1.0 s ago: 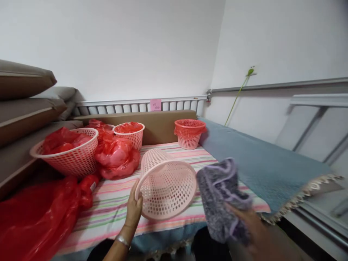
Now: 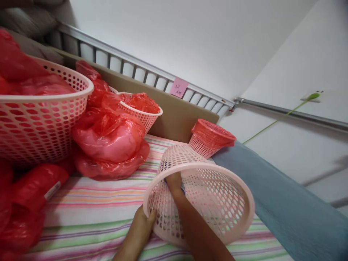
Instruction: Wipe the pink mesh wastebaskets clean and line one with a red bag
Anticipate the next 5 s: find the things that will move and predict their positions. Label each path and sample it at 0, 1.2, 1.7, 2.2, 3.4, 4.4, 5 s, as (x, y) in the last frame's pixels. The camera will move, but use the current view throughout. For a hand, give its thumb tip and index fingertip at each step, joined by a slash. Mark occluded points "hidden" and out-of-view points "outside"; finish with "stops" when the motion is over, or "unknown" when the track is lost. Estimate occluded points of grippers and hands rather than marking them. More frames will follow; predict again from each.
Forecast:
empty pink mesh wastebasket: (195, 194) (193, 194) (193, 202) (189, 193) (188, 192) (188, 191) (183, 193)
gray-purple cleaning cloth: (181, 186) hidden (162, 207) (178, 189) hidden hidden (152, 214)
left hand: (158, 207)/(161, 203) (154, 203)/(154, 194) (158, 214)/(160, 207) (150, 205)/(147, 189) (149, 203)/(150, 192) (149, 202)/(148, 189) (146, 203)/(150, 205)
right hand: (168, 171)/(169, 170) (168, 174)/(170, 170) (164, 211)/(162, 201) (165, 172)/(165, 171) (165, 173)/(164, 170) (163, 170)/(162, 167) (157, 222)/(153, 209)

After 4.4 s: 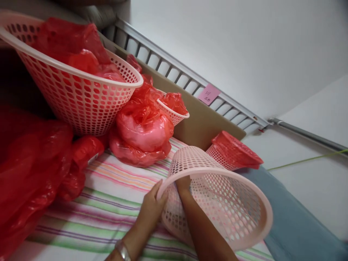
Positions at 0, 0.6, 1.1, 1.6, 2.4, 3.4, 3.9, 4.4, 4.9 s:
gray-purple cleaning cloth: hidden (165, 207) (166, 205) (167, 204) (179, 185) (193, 193) (171, 194) (174, 181) (176, 179)
left hand: (168, 195)/(166, 183) (164, 195)/(166, 197) (169, 194)/(168, 185) (167, 196)/(167, 191) (170, 196)/(169, 185) (169, 197)/(171, 195) (163, 188)/(164, 183) (166, 194)/(167, 190) (164, 189)/(165, 182)
right hand: (178, 171)/(178, 167) (169, 215)/(166, 203) (176, 169)/(176, 166) (168, 214)/(167, 204) (181, 176)/(182, 173) (178, 172)/(179, 171) (169, 195)/(169, 189) (177, 177)/(175, 174) (176, 173)/(176, 170)

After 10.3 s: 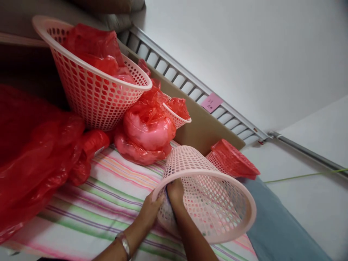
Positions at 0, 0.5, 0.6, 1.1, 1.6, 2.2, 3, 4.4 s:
empty pink mesh wastebasket: (199, 194) (198, 189) (197, 191) (196, 193) (198, 189) (195, 194) (197, 188) (196, 186)
gray-purple cleaning cloth: (169, 191) (171, 180) (168, 181) (167, 189) (163, 196) (157, 204) (169, 181) (168, 179)
left hand: (166, 194)/(168, 187) (163, 185)/(161, 176) (162, 185)/(162, 179) (162, 189)/(163, 185) (165, 187)/(164, 178) (159, 186)/(161, 183) (162, 186)/(162, 180) (162, 186)/(162, 178)
right hand: (172, 179)/(170, 175) (171, 168)/(171, 166) (170, 175)/(169, 171) (169, 187)/(167, 182) unknown

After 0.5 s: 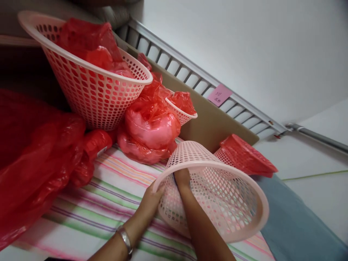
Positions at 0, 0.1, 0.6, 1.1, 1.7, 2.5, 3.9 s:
gray-purple cleaning cloth: (176, 179) (174, 180) (172, 189) (168, 196) (163, 205) (174, 180) (173, 178)
left hand: (168, 185)/(166, 176) (166, 185)/(167, 179) (167, 189)/(168, 185) (170, 187)/(168, 177) (163, 187)/(165, 183) (166, 186)/(167, 180) (167, 186)/(166, 178)
right hand: (176, 167)/(176, 164) (175, 174)/(174, 170) (174, 187)/(173, 181) unknown

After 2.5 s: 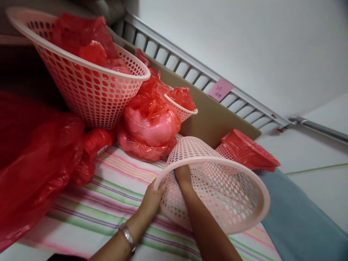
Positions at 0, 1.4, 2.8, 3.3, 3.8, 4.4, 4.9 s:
empty pink mesh wastebasket: (207, 184) (206, 183) (203, 183) (205, 186) (204, 181) (209, 194) (213, 190)
gray-purple cleaning cloth: (176, 177) (175, 174) (173, 188) (174, 191) (177, 183) (170, 205) (181, 192)
left hand: (168, 183)/(168, 176) (168, 183)/(167, 175) (167, 186)/(167, 176) (169, 189)/(171, 182) (168, 185)/(166, 172) (169, 193)/(170, 184) (177, 196)/(179, 187)
right hand: (177, 166)/(177, 162) (173, 161)/(175, 160) (170, 175)/(171, 169) (174, 178)/(173, 174) (173, 160)/(173, 158) (171, 211)/(171, 196) (179, 162)/(175, 163)

